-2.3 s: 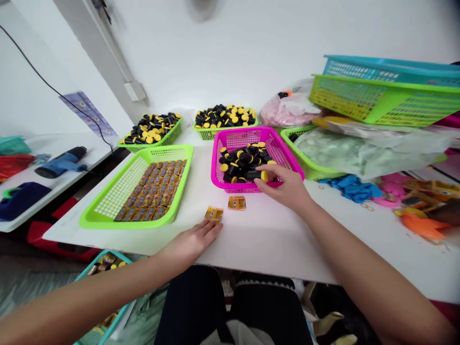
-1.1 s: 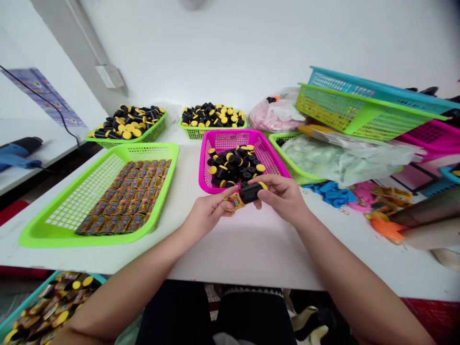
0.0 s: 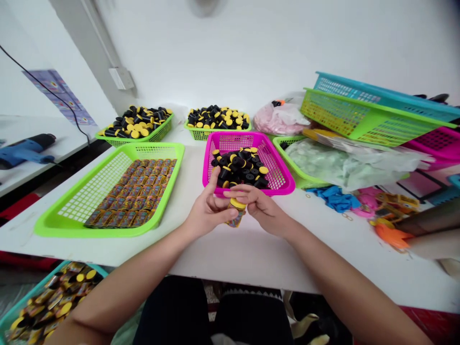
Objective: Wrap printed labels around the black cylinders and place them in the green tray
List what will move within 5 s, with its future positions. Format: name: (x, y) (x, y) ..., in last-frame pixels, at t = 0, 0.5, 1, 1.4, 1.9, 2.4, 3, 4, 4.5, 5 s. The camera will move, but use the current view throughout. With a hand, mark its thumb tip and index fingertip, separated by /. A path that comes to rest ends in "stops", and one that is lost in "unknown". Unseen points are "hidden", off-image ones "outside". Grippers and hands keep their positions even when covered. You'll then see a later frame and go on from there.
black cylinder with yellow cap: (236, 210) (229, 207) (221, 211) (223, 212) (207, 219) (145, 206) hidden hidden hidden hidden
printed orange label: (234, 217) (233, 213) (224, 217) (216, 220) (204, 225) (145, 206) hidden hidden hidden hidden
black cylinder with yellow cap: hidden hidden hidden hidden hidden hidden (249, 174) (255, 181) (254, 182) (247, 196)
printed orange label: hidden hidden hidden hidden hidden hidden hidden (207, 233) (231, 201) (231, 203)
stack of orange labels: (200, 219) (200, 219) (200, 219) (200, 219) (200, 219) (200, 219) (201, 219) (206, 236) stops
left hand: (239, 213)/(221, 170) (240, 211)/(228, 179) (239, 222)/(232, 187) (241, 223)/(226, 185) (219, 230)/(209, 205) (157, 208)/(156, 209) (199, 236)/(211, 228) (195, 235)/(209, 232) (235, 200)/(235, 186) (229, 204)/(221, 172)
right hand: (247, 209)/(237, 205) (234, 215)/(224, 194) (228, 222)/(217, 206) (225, 226)/(217, 217) (213, 234)/(205, 220) (227, 190)/(229, 190) (245, 181)/(250, 169) (252, 190)/(257, 176) (255, 188)/(255, 175) (249, 196)/(244, 186)

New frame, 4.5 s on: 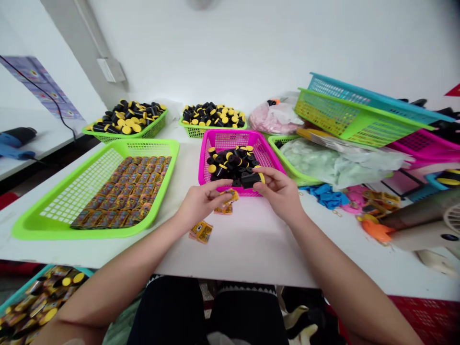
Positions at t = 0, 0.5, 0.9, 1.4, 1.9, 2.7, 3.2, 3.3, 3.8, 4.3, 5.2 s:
black cylinder with yellow cap: (252, 179) (245, 193) (237, 198) (228, 203) (219, 195) (218, 208) (182, 220) (138, 202) (139, 210) hidden hidden
printed orange label: (229, 198) (229, 200) (223, 200) (223, 205) (216, 197) (196, 214) (180, 227) (138, 203) (139, 210) hidden hidden
black cylinder with yellow cap: hidden hidden hidden hidden hidden hidden hidden hidden hidden (244, 172) (254, 186)
printed orange label: hidden hidden hidden hidden hidden hidden hidden hidden hidden (202, 232) (233, 200)
left hand: (232, 198)/(232, 183) (227, 202)/(218, 169) (234, 210)/(215, 166) (230, 214)/(235, 185) (231, 200)/(208, 165) (235, 223)/(226, 177) (189, 223)/(185, 205) (156, 213)/(150, 198) (147, 207)/(152, 206) (187, 235)/(199, 222) (233, 201)/(234, 184)
right hand: (253, 185)/(253, 172) (247, 193)/(242, 183) (236, 211)/(235, 192) (235, 204)/(232, 198) (223, 214)/(225, 190) (222, 222)/(211, 215) (217, 216)/(216, 198) (224, 187)/(222, 180) (219, 180)/(214, 179) (241, 179)/(242, 166) (258, 191)/(261, 177)

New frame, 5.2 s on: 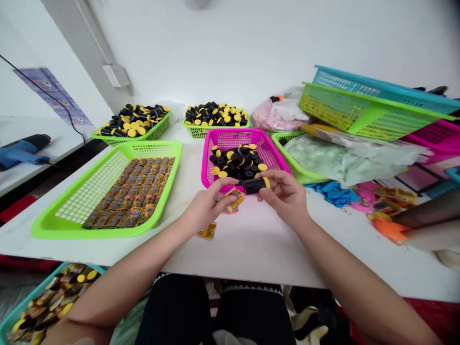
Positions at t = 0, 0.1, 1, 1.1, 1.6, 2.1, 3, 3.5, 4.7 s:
black cylinder with yellow cap: (256, 185) (256, 186) (235, 203) (233, 201) (226, 208) (221, 208) (120, 211) hidden hidden
printed orange label: (235, 199) (235, 203) (226, 206) (227, 203) (225, 214) (219, 216) (120, 211) hidden hidden
black cylinder with yellow cap: hidden hidden hidden hidden hidden hidden hidden (251, 175) (247, 184)
printed orange label: hidden hidden hidden hidden hidden hidden hidden (206, 228) (231, 201)
left hand: (235, 201)/(237, 184) (233, 205)/(233, 178) (235, 215)/(213, 167) (233, 210)/(207, 166) (244, 221)/(230, 180) (235, 222)/(223, 189) (130, 214)/(131, 206) (211, 259)/(213, 235) (232, 199)/(236, 201)
right hand: (260, 190)/(262, 176) (261, 189)/(261, 177) (238, 213)/(236, 197) (237, 209)/(236, 198) (229, 223)/(222, 204) (229, 222)/(222, 212) (227, 172)/(231, 167) (254, 180)/(255, 168) (251, 187)/(250, 175)

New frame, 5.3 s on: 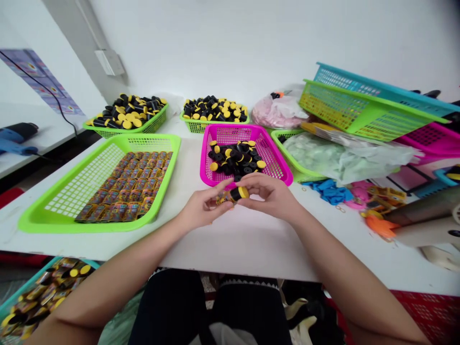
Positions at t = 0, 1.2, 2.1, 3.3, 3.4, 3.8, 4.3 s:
black cylinder with yellow cap: (239, 194) (221, 200) (193, 219) hidden hidden hidden hidden
printed orange label: (224, 198) (218, 205) hidden hidden hidden hidden hidden
printed orange label: hidden hidden hidden (205, 213) (203, 214) (207, 219) (232, 197)
left hand: (232, 206)/(233, 179) (235, 209)/(220, 167) (205, 223)/(200, 184) (194, 230)/(210, 223) (199, 230)/(217, 223) (200, 223)/(217, 217) (230, 197)/(230, 167)
right hand: (240, 205)/(237, 188) (224, 214)/(219, 195) (197, 238)/(188, 226) (240, 181)/(248, 167) (240, 184)/(247, 171) (244, 185)/(249, 169) (258, 175)/(254, 166)

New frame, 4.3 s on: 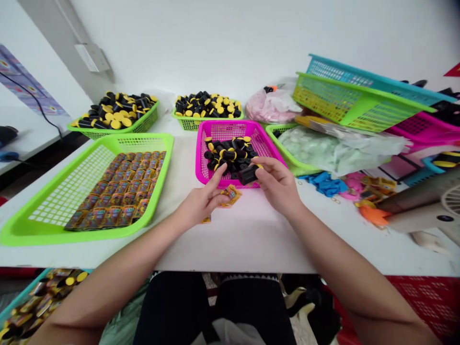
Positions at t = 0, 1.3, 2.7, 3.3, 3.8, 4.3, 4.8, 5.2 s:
black cylinder with yellow cap: (249, 173) (231, 200) (215, 199) (184, 223) (67, 210) hidden hidden hidden
printed orange label: (229, 196) (221, 202) hidden (187, 226) (67, 210) hidden hidden hidden
black cylinder with yellow cap: hidden hidden hidden hidden hidden (254, 159) (264, 171) (255, 187)
printed orange label: hidden hidden hidden hidden hidden hidden (200, 215) (202, 227)
stack of orange labels: (206, 218) (206, 218) (206, 218) (206, 218) (206, 218) (206, 218) (200, 216) (202, 229)
left hand: (227, 196)/(226, 165) (231, 209)/(222, 162) (228, 206)/(214, 173) (187, 228)/(177, 210) (87, 216)/(83, 211) (96, 200)/(92, 189) (198, 229)/(216, 221) (204, 252)/(212, 238)
right hand: (255, 172)/(251, 163) (236, 200)/(229, 193) (217, 210)/(210, 204) (190, 236)/(178, 209) unknown

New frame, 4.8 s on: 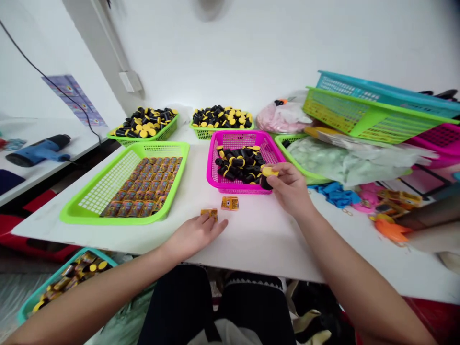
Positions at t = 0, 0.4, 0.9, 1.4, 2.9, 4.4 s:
black cylinder with yellow cap: (268, 176) (258, 190) (255, 193) (261, 181) (238, 194) (227, 208)
printed orange label: (209, 215) (210, 226) (206, 219) (229, 204) (230, 199) hidden
stack of orange labels: (209, 216) (210, 227) (205, 220) (209, 224) hidden hidden
left hand: (207, 226)/(223, 222) (211, 248)/(219, 236) (192, 235)/(207, 228) (229, 207)/(233, 206) (242, 207)/(225, 169) unknown
right hand: (269, 179)/(273, 172) (258, 194)/(262, 185) (254, 198)/(258, 189) (261, 184)/(266, 177) (242, 201)/(248, 194) (229, 222)/(221, 212)

